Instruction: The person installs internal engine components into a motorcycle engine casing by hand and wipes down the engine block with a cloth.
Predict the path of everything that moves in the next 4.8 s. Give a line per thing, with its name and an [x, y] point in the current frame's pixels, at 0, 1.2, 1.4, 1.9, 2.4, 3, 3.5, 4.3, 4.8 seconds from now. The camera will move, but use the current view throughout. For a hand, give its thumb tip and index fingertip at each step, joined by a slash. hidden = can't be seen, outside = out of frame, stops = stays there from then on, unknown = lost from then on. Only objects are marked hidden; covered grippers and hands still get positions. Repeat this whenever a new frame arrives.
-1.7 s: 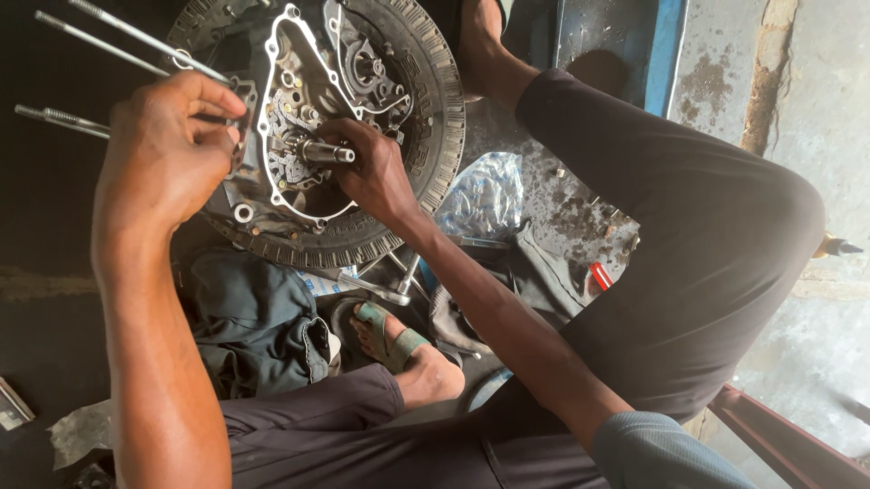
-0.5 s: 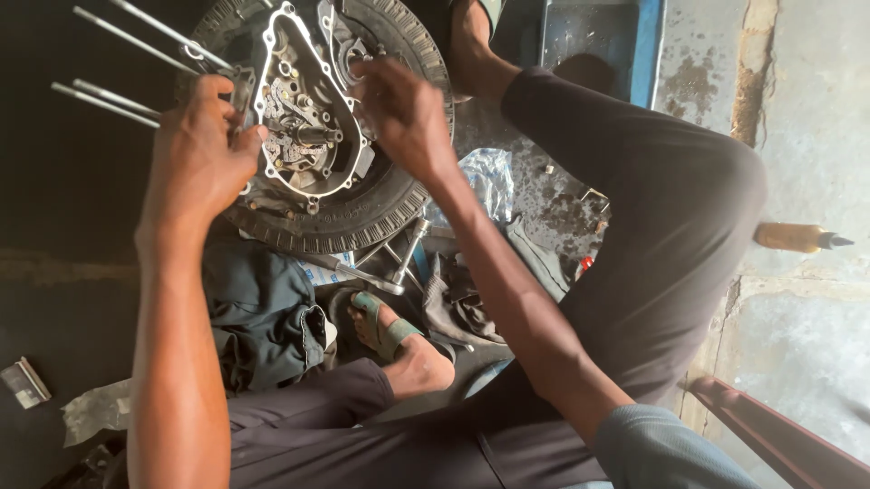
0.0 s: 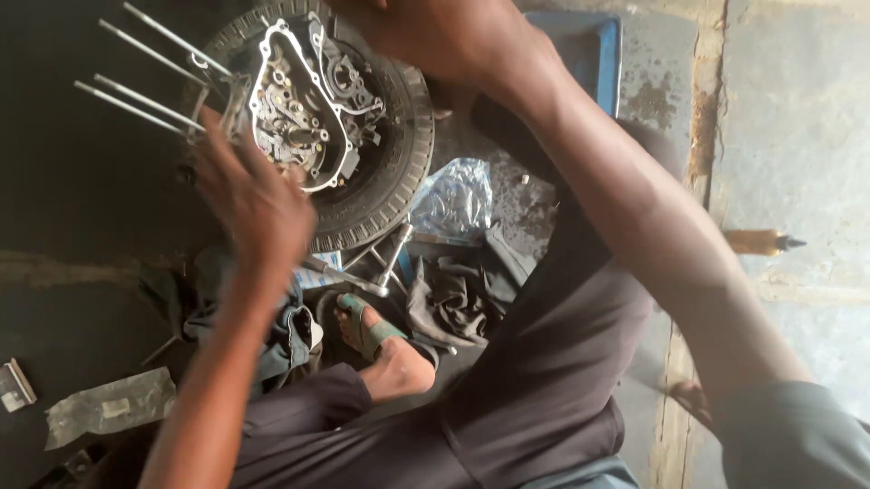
dark grey wiping rag: [450, 302] [389, 281] [343, 292] [376, 295] [378, 255] [310, 286] [402, 306] [384, 278] [366, 296]
left hand: [296, 170]/[249, 126] [370, 304]/[365, 277] [342, 324]/[334, 288] [337, 317]/[337, 309] [393, 295]/[387, 283] [298, 303]/[277, 293] [196, 228]/[131, 237] [217, 224]/[155, 230] [315, 257]/[308, 254]
right hand: [351, 1]/[360, 6] [382, 219]/[331, 152] [358, 312]/[291, 257] [396, 311]/[379, 285] [393, 238]/[380, 228] [316, 274]/[276, 271] [425, 312]/[419, 314] [407, 292]/[394, 295] [396, 310]/[368, 314]

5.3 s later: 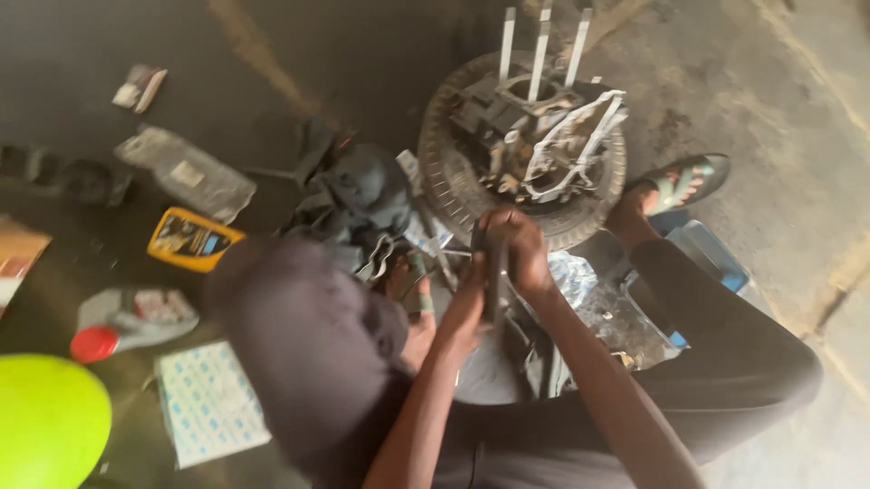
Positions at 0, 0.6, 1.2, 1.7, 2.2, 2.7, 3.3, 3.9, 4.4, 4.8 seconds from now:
dark grey wiping rag: [492, 265] [436, 258] [437, 140] [440, 119] [410, 131] [433, 113] [428, 120] [437, 114] [438, 114] [441, 88]
left hand: [481, 261]/[493, 264] [458, 241]/[452, 245] [444, 91]/[431, 97] [456, 76]/[437, 59] [414, 96]/[398, 77] [454, 76]/[429, 44] [449, 93]/[440, 50] [451, 80]/[442, 72] [461, 87]/[448, 43] [455, 68]/[441, 50]
right hand: [493, 238]/[491, 232] [445, 254]/[444, 247] [460, 239]/[460, 233] [464, 218]/[462, 213] [462, 220]/[463, 215] [464, 220]/[467, 214] [462, 220]/[465, 213] [463, 226]/[465, 216] [461, 219]/[465, 212] [463, 217]/[465, 208]

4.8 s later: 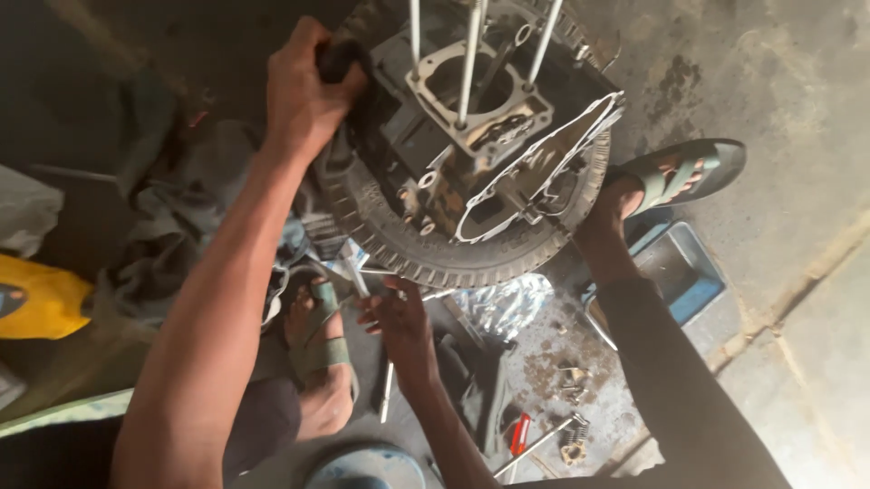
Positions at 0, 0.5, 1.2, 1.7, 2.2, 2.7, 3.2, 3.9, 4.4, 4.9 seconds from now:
dark grey wiping rag: [339, 102] [327, 124] [324, 125] [312, 133] [326, 118] [346, 129] [301, 199] [339, 112] [324, 139] [315, 97]
left hand: [360, 66]/[332, 37] [359, 107]/[320, 59] [358, 103]/[327, 73] [319, 105]/[318, 39] [341, 103]/[320, 103] [362, 148]/[365, 122] [304, 174]/[300, 170] [374, 148]/[370, 119] [328, 178]/[306, 163] [327, 124]/[332, 107]
right hand: [378, 299]/[383, 278] [375, 307]/[381, 283] [376, 305]/[380, 285] [374, 300]/[382, 279] [373, 302]/[383, 283] [370, 304]/[381, 276] [376, 307]/[382, 286] [377, 297]/[381, 276] [395, 295]/[400, 284] [419, 319]/[419, 310]

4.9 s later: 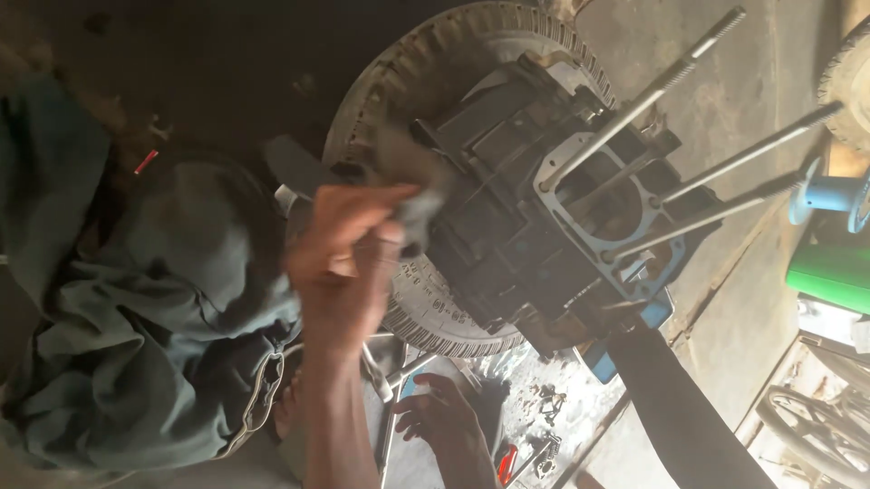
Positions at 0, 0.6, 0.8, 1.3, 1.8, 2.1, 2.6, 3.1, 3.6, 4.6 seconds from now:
dark grey wiping rag: [381, 183] [361, 182] [359, 184] [352, 189] [344, 193] [335, 188] [345, 173] [340, 185] [341, 185] [342, 173]
left hand: [399, 225]/[408, 202] [426, 221]/[442, 194] [416, 221]/[426, 200] [400, 208]/[428, 200] [421, 222]/[419, 199] [409, 216]/[408, 200] [403, 223]/[344, 196] [401, 219]/[364, 211] [391, 243]/[354, 236] [381, 211]/[340, 190]

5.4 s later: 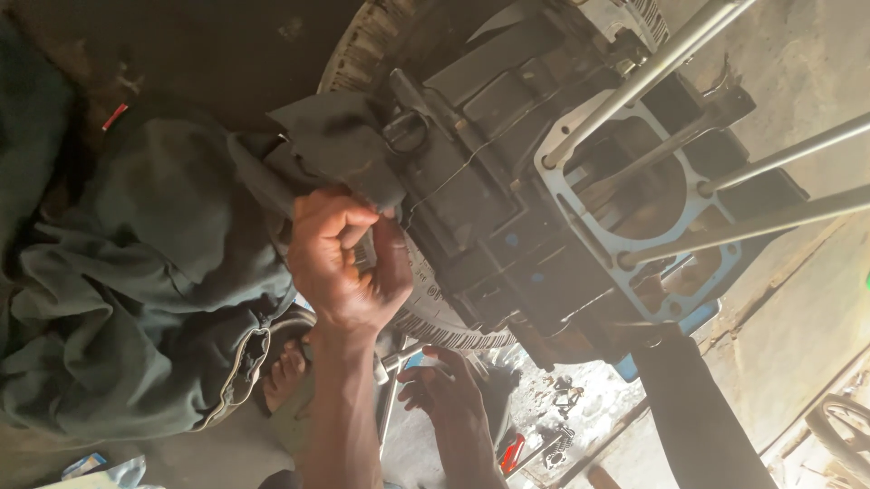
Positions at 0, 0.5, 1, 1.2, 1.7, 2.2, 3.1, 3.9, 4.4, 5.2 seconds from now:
dark grey wiping rag: [334, 152] [328, 142] [400, 155] [429, 172] [378, 192] [421, 182] [370, 198] [431, 206] [438, 188] [396, 186]
left hand: [380, 205]/[367, 207] [369, 191]/[334, 173] [398, 180]/[374, 132] [439, 141]/[436, 131] [358, 164]/[369, 151] [439, 205]/[451, 173] [379, 179]/[361, 171] [430, 175]/[399, 201] [449, 177]/[461, 168] [422, 177]/[441, 144]
right hand: [433, 372]/[424, 349] [433, 378]/[424, 352] [429, 399]/[420, 365] [417, 401]/[411, 368] [428, 392]/[424, 363] [419, 383]/[419, 351] [415, 382]/[412, 350] [414, 377]/[412, 346] [413, 377]/[412, 346] [404, 380]/[406, 347]

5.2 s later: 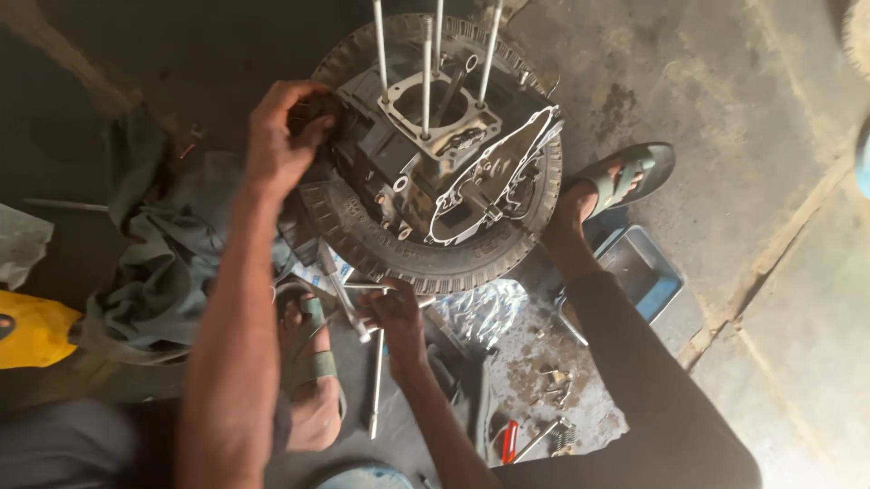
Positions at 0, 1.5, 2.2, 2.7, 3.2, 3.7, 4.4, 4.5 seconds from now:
dark grey wiping rag: [313, 122] [309, 123] [310, 120] [330, 102] [312, 128] [311, 131] stops
left hand: [330, 119]/[325, 92] [317, 72]/[309, 71] [359, 83]/[348, 42] [378, 66]/[353, 55] [351, 94]/[318, 58] [337, 130]/[290, 71] [314, 139]/[316, 127] [308, 145]/[314, 131]
right hand: [379, 298]/[383, 281] [361, 295]/[366, 279] [371, 289]/[374, 274] [367, 294]/[371, 279] [360, 298]/[365, 284] [358, 302]/[364, 286] stops

